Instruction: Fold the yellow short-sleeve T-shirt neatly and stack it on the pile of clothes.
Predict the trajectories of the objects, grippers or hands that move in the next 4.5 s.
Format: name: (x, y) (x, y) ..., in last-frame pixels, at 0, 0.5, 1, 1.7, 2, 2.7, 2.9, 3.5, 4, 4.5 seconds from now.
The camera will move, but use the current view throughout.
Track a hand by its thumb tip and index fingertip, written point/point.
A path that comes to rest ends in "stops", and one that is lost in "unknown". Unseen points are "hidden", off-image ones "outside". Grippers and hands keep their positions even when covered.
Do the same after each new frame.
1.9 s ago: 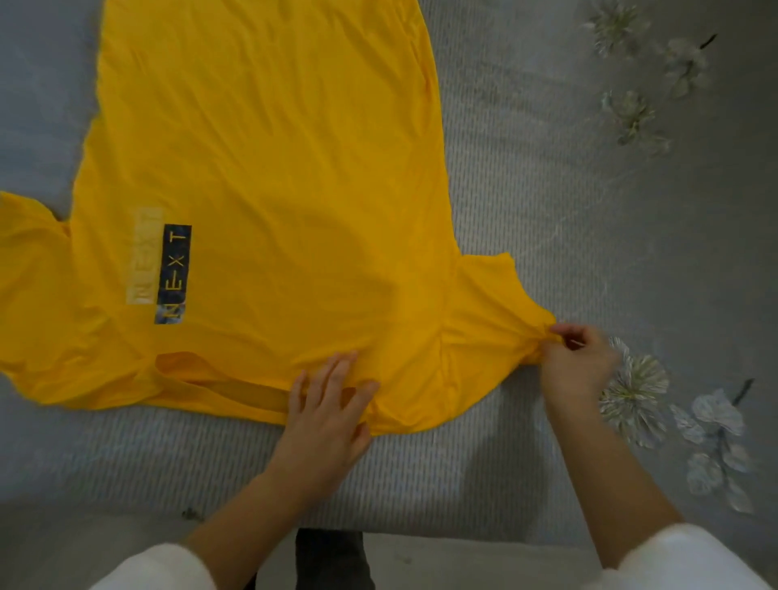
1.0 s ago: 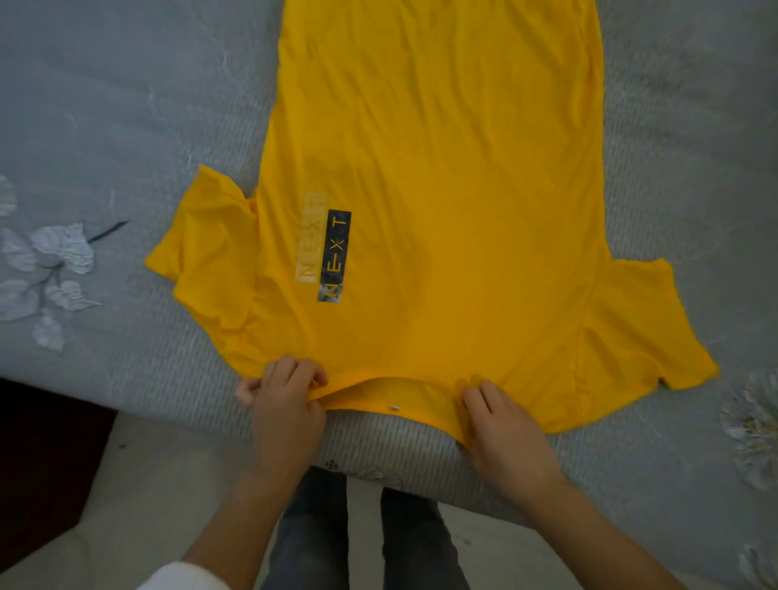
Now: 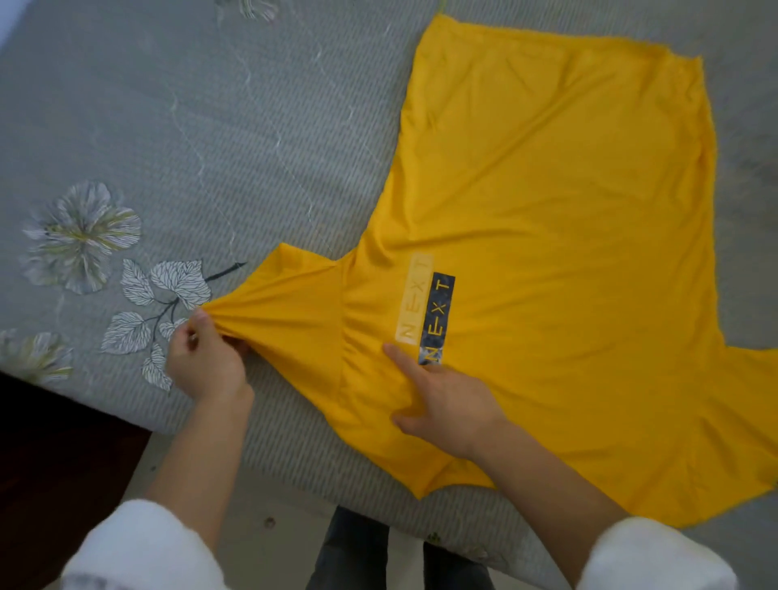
yellow short-sleeve T-shirt: (547, 243) (534, 250) (542, 256) (516, 261) (514, 261) (527, 267) (545, 271) (527, 266) (505, 350) (513, 283)
left hand: (196, 309)/(215, 312) (240, 318)/(224, 324) (368, 366)/(362, 360) (602, 472)/(606, 413) (664, 518)/(682, 459) (633, 557)/(636, 508) (577, 535)/(578, 474) (367, 443)/(410, 398) (367, 455)/(359, 465) (421, 173)/(418, 178)
right hand: (386, 409)/(385, 335) (379, 419)/(380, 350) (403, 437)/(405, 370) (752, 480)/(774, 486) (771, 442)/(765, 453) (658, 421)/(648, 380) (647, 479)/(652, 423) (610, 480)/(591, 426) (623, 531)/(645, 524) (659, 227)/(645, 223)

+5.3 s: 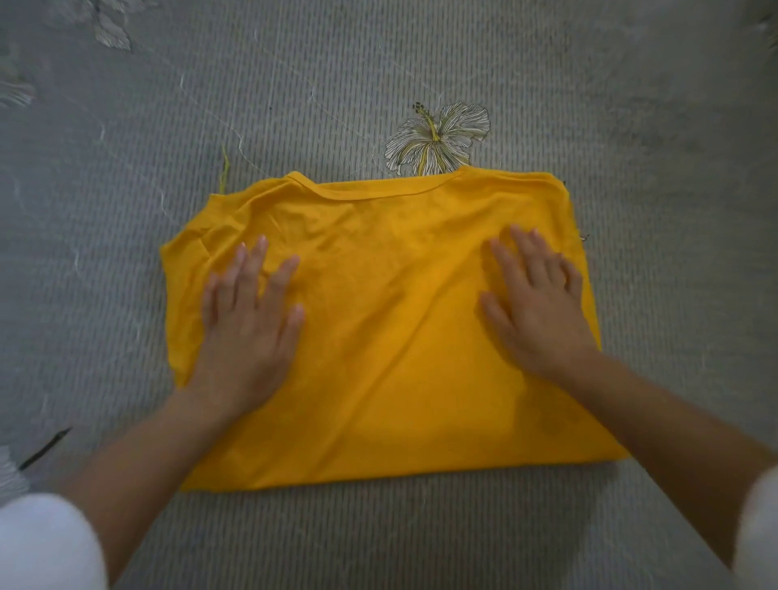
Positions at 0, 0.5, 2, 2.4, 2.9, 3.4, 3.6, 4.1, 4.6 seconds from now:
yellow short-sleeve T-shirt: (391, 331) (396, 333) (360, 362) (346, 369) (237, 399) (242, 370) (251, 367) (258, 455) (271, 459)
left hand: (297, 307)/(288, 257) (225, 412)/(162, 390) (605, 501)/(604, 480) (519, 513)/(545, 508) (187, 532)/(170, 499) (148, 525)/(152, 513) (176, 491)/(139, 491) (81, 550)/(66, 514) (157, 486)/(129, 451)
right hand: (482, 291)/(495, 238) (552, 381)/(583, 343) (537, 284)/(551, 281) (519, 262)/(526, 244) (231, 226)/(250, 193) (347, 320)/(380, 292) (354, 341)/(366, 340) (379, 481)/(387, 505) (260, 354)/(225, 301)

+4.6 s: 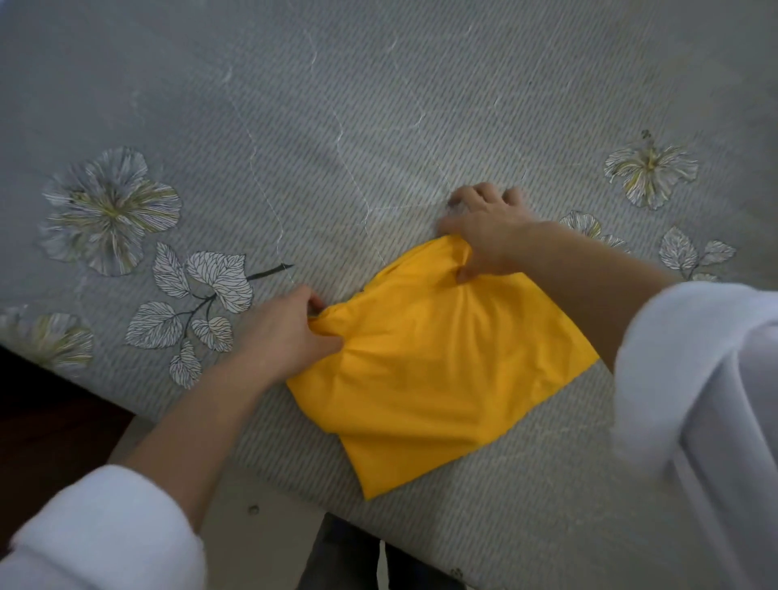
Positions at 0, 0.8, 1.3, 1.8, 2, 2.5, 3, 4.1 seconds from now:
yellow short-sleeve T-shirt: (432, 359) outside hidden hidden hidden hidden hidden outside
left hand: (346, 338)/(323, 304) (527, 519)/(537, 519) outside unknown
right hand: (450, 275)/(433, 222) outside outside unknown

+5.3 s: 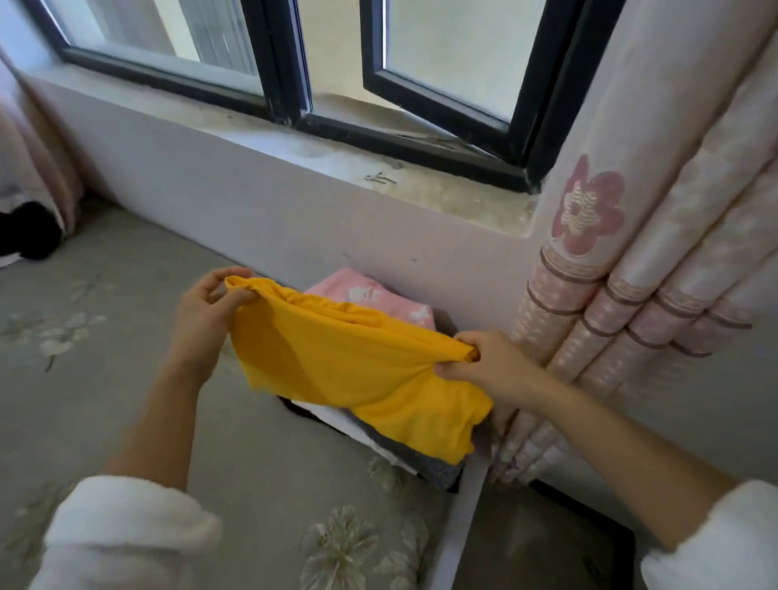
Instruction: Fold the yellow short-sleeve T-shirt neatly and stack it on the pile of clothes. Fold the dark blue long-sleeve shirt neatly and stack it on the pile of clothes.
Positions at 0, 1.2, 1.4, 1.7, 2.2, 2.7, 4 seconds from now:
yellow short-sleeve T-shirt: (355, 362) (369, 319) (370, 325) (371, 319) (396, 369) hidden hidden
left hand: (250, 293)/(255, 278) (362, 300)/(355, 283) (361, 299)/(352, 281) (346, 328)/(329, 309) outside unknown
right hand: (433, 370)/(449, 370) (390, 341)/(405, 315) (391, 342)/(406, 318) (396, 358)/(403, 330) (326, 569)/(315, 513) unknown

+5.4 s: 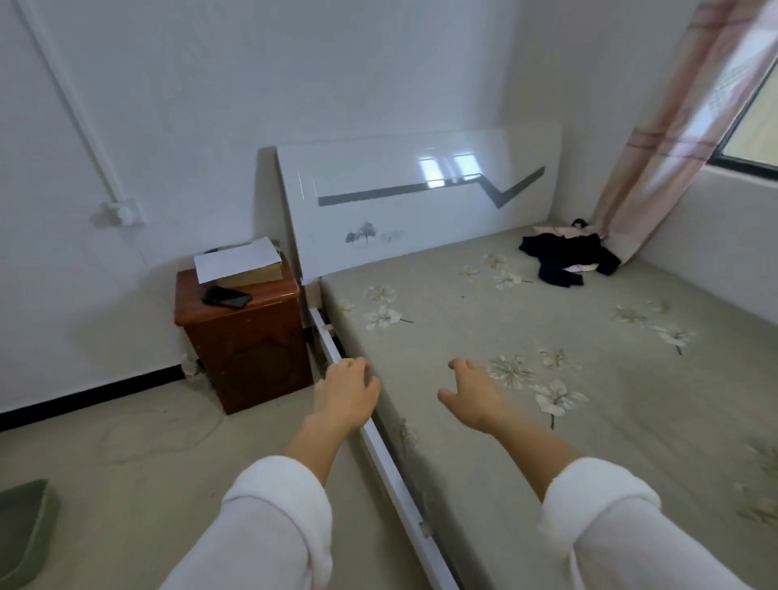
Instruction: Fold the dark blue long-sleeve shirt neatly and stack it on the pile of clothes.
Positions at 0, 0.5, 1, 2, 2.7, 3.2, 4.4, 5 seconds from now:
dark blue long-sleeve shirt: (568, 253) (568, 253) (568, 253) (568, 253) (556, 268) (517, 266) (460, 322) (455, 285)
left hand: (371, 373)/(368, 366) (363, 271)/(364, 268) (418, 252)/(420, 252) (489, 280)/(491, 272) (488, 280)/(491, 274) (482, 279)/(487, 271) (426, 302)/(423, 300) (438, 224)/(443, 222)
right hand: (440, 388)/(452, 362) (408, 295)/(425, 287) (460, 275)/(477, 274) (497, 292)/(509, 292) (539, 278)/(539, 281) (495, 291)/(488, 294) (416, 328)/(436, 322) (468, 257)/(459, 253)

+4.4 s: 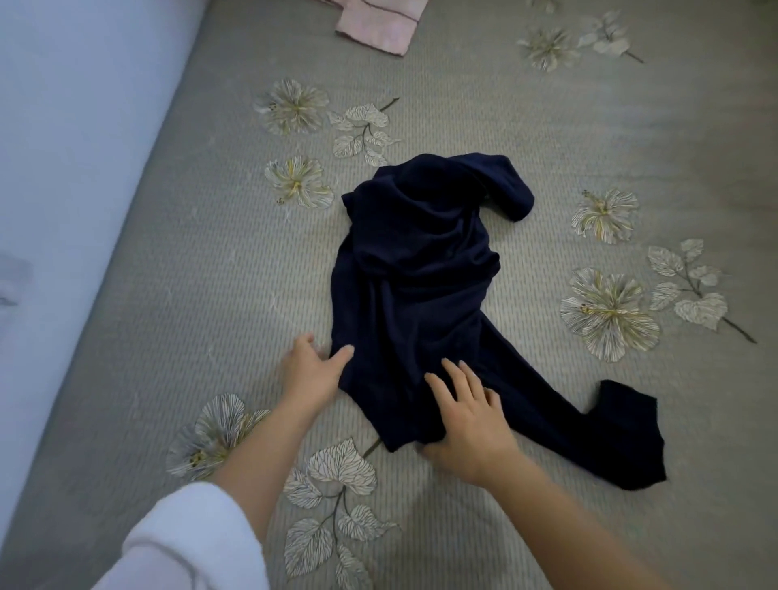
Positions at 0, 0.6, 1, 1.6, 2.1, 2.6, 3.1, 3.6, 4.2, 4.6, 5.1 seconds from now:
dark blue long-sleeve shirt: (419, 298) (509, 315) (613, 300) outside (708, 299) outside (628, 241) (576, 317) (581, 335) (536, 338) (557, 330)
left hand: (349, 348)/(320, 341) (329, 175)/(358, 135) unknown
right hand: (420, 433)/(427, 370) (734, 247)/(707, 278) unknown

